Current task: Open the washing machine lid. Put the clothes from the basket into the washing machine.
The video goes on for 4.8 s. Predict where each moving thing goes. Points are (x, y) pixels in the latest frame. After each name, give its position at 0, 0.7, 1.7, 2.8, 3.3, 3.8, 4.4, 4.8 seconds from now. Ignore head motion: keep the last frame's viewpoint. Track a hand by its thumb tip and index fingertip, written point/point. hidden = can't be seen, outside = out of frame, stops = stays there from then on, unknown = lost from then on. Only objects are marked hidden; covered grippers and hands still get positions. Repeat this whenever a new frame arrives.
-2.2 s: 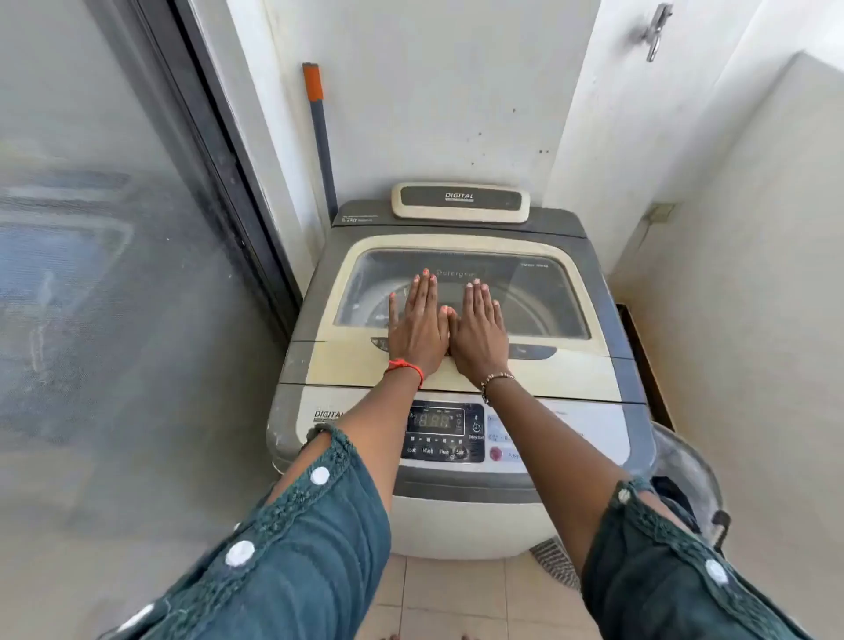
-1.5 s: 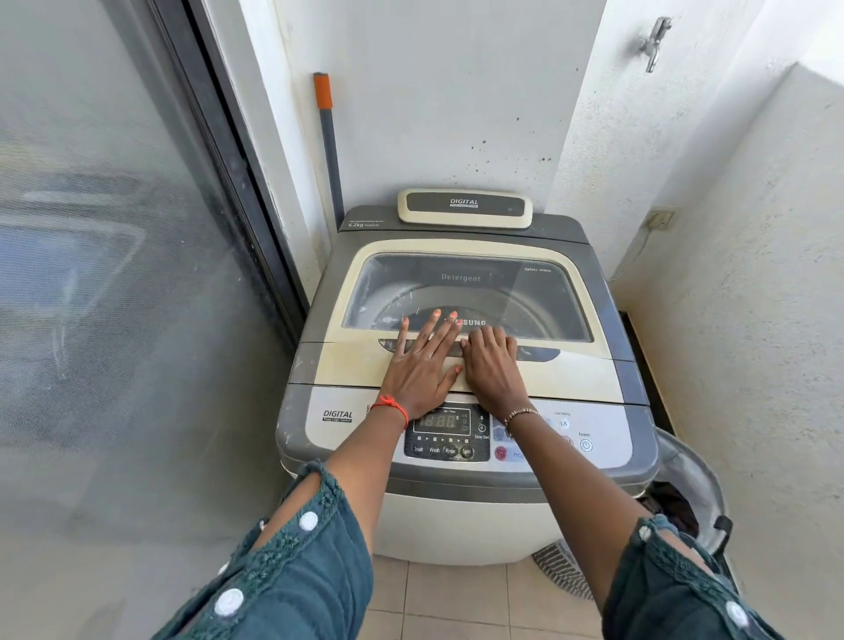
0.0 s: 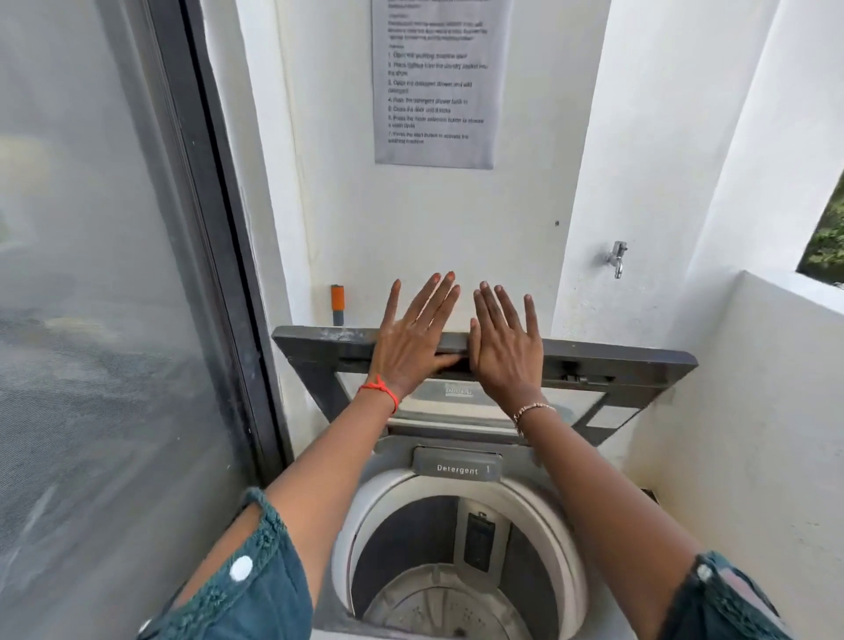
washing machine lid with window: (472, 392) (469, 353) (469, 356) (436, 346) stops
left hand: (462, 350)/(448, 284) (460, 308)/(448, 267) (428, 374)/(422, 327) outside/(720, 600) outside outside outside outside
right hand: (474, 323)/(483, 301) (489, 299)/(485, 265) (496, 348)/(496, 304) outside outside outside outside outside

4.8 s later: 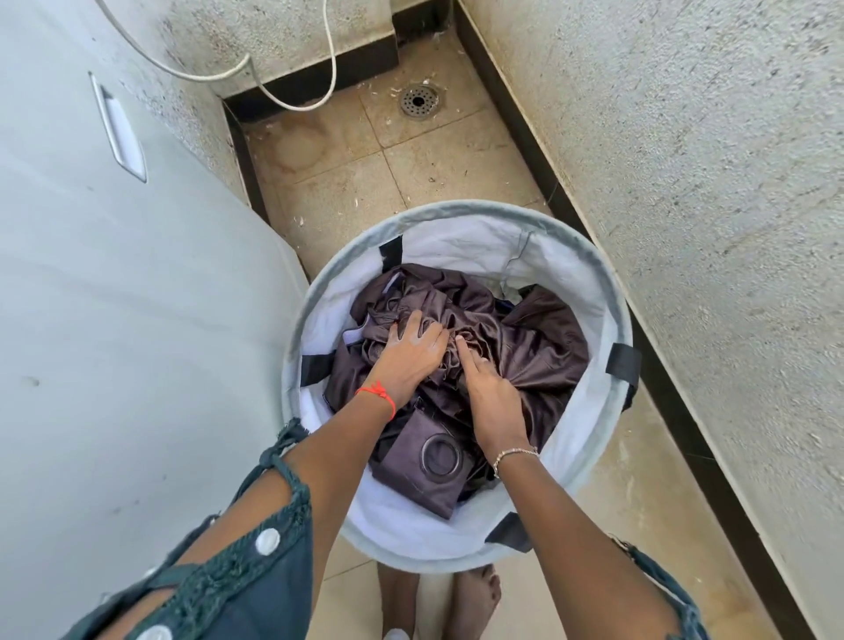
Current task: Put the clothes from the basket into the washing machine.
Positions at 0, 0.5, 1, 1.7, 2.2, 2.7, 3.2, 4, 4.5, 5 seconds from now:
purple-brown satin curtain: (451, 383) (460, 386) (452, 367) (468, 326) hidden hidden hidden hidden hidden outside
left hand: (394, 379)/(424, 343) (452, 429)/(473, 332) (428, 380)/(472, 332) (396, 351)/(497, 165) unknown
right hand: (494, 427)/(467, 355) (475, 403)/(495, 322) (501, 381)/(471, 322) (557, 389)/(552, 193) unknown

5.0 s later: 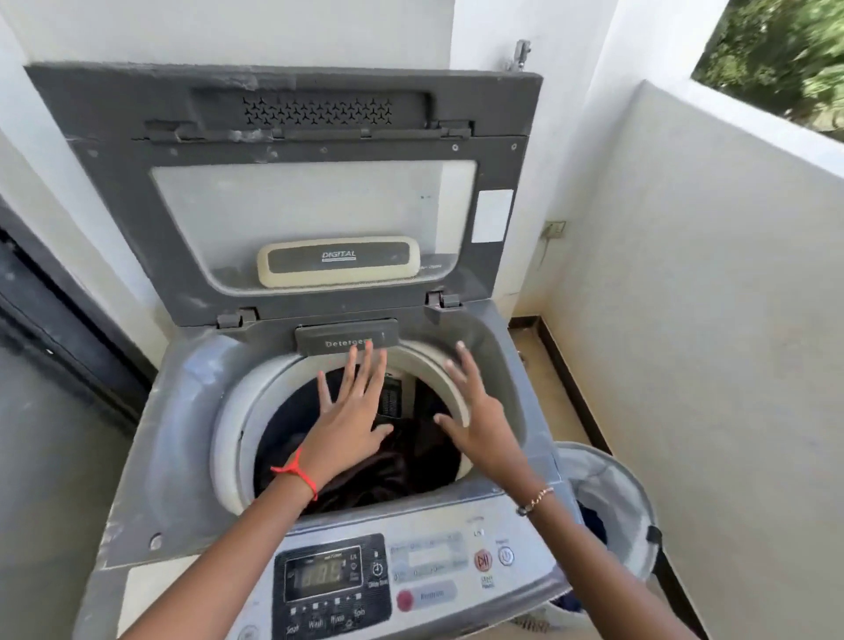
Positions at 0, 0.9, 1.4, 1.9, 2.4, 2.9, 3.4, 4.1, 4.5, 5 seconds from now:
blue satin curtain: (591, 528) (591, 528) (565, 517) (578, 509) (696, 440) (715, 346) (226, 277) (419, 412) (387, 451) (387, 451)
left hand: (395, 419)/(372, 344) (588, 578)/(579, 499) (534, 589)/(539, 530) (533, 531)/(550, 511) (621, 434)/(642, 394) (558, 207)/(690, 56) (115, 63)/outside (342, 419)/(353, 346) (372, 399)/(371, 333) (635, 402)/(636, 324)
right hand: (436, 418)/(463, 342) (586, 560)/(608, 504) (565, 586)/(548, 530) (576, 568)/(562, 517) (675, 452)/(677, 384) (756, 187)/outside (290, 40)/outside (416, 391)/(415, 316) (452, 383)/(448, 326) (619, 410)/(659, 364)

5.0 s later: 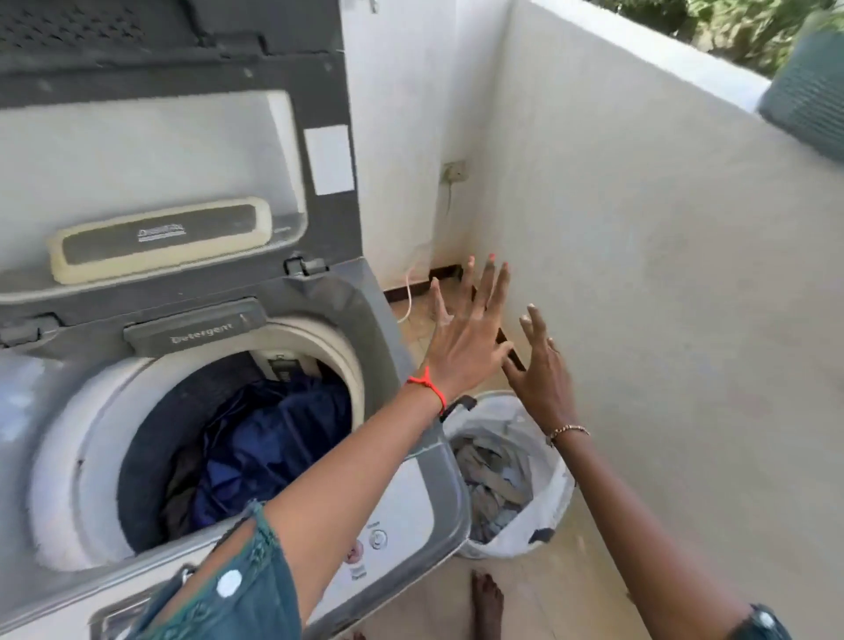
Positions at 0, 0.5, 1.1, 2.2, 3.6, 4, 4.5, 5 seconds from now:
bundle of beige, grey and navy clothes: (488, 482) (488, 482) (472, 488) (507, 428) (267, 383) (305, 400) (336, 403) (351, 394)
left hand: (510, 347)/(500, 265) (515, 456)/(518, 403) (462, 517)/(451, 475) (496, 453)/(490, 416) (125, 428)/(136, 368) (121, 439)/(133, 360) (339, 454)/(333, 332) (332, 411)/(363, 333)
right hand: (502, 357)/(532, 303) (520, 456)/(534, 424) (482, 508)/(473, 461) (532, 458)/(521, 420) (226, 383)/(154, 323) (212, 433)/(191, 372) (396, 475)/(388, 331) (403, 402)/(394, 322)

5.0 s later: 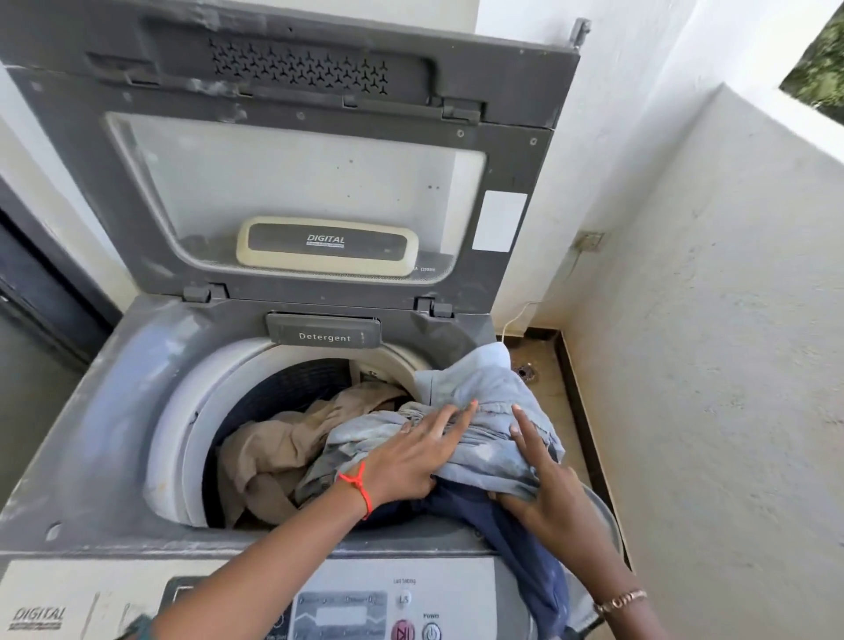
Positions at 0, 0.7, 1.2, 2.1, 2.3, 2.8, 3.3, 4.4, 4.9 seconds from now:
bundle of beige, grey and navy clothes: (442, 455) (321, 397) (340, 419) (442, 435) (415, 372) (245, 426) (313, 455) (334, 448) (328, 455)
left hand: (417, 463)/(473, 398) (156, 329)/(221, 240) (211, 418)/(257, 350) (409, 467)/(415, 351) (405, 457)/(375, 305) (257, 443)/(226, 345) (332, 483)/(328, 364) (335, 444)/(325, 380) (296, 352)/(313, 353)
right hand: (495, 489)/(514, 404) (313, 364)/(305, 275) (283, 418)/(293, 361) (519, 419)/(511, 344) (471, 330)/(463, 222) (299, 394)/(329, 332) (347, 445)/(361, 364) (363, 470)/(372, 463) (344, 344)/(339, 348)

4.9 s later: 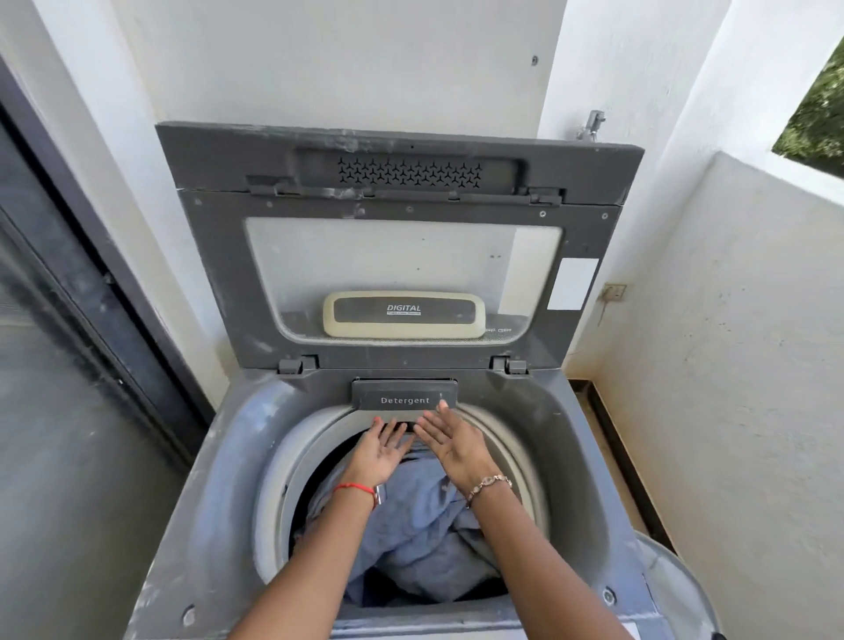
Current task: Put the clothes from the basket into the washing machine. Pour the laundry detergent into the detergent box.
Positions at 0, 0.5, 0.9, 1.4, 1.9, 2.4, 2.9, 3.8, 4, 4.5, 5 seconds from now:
grey detergent drawer: (405, 396) (406, 400) (407, 405) (407, 419) (398, 405) stops
orange detergent packet: hidden hidden hidden hidden hidden outside outside outside outside (725, 353) (491, 426)
left hand: (384, 417)/(394, 418) (379, 407)/(397, 401) (382, 416)/(390, 412) (380, 440)/(389, 437) (464, 409)/(484, 413) outside outside outside outside (648, 416)/(639, 378) (495, 471)/(488, 452)
right hand: (435, 407)/(426, 411) (427, 399)/(422, 408) (424, 404)/(428, 407) (428, 440)/(419, 440) (510, 435)/(502, 430) outside outside outside outside (743, 313)/(752, 260) (494, 478)/(469, 446)

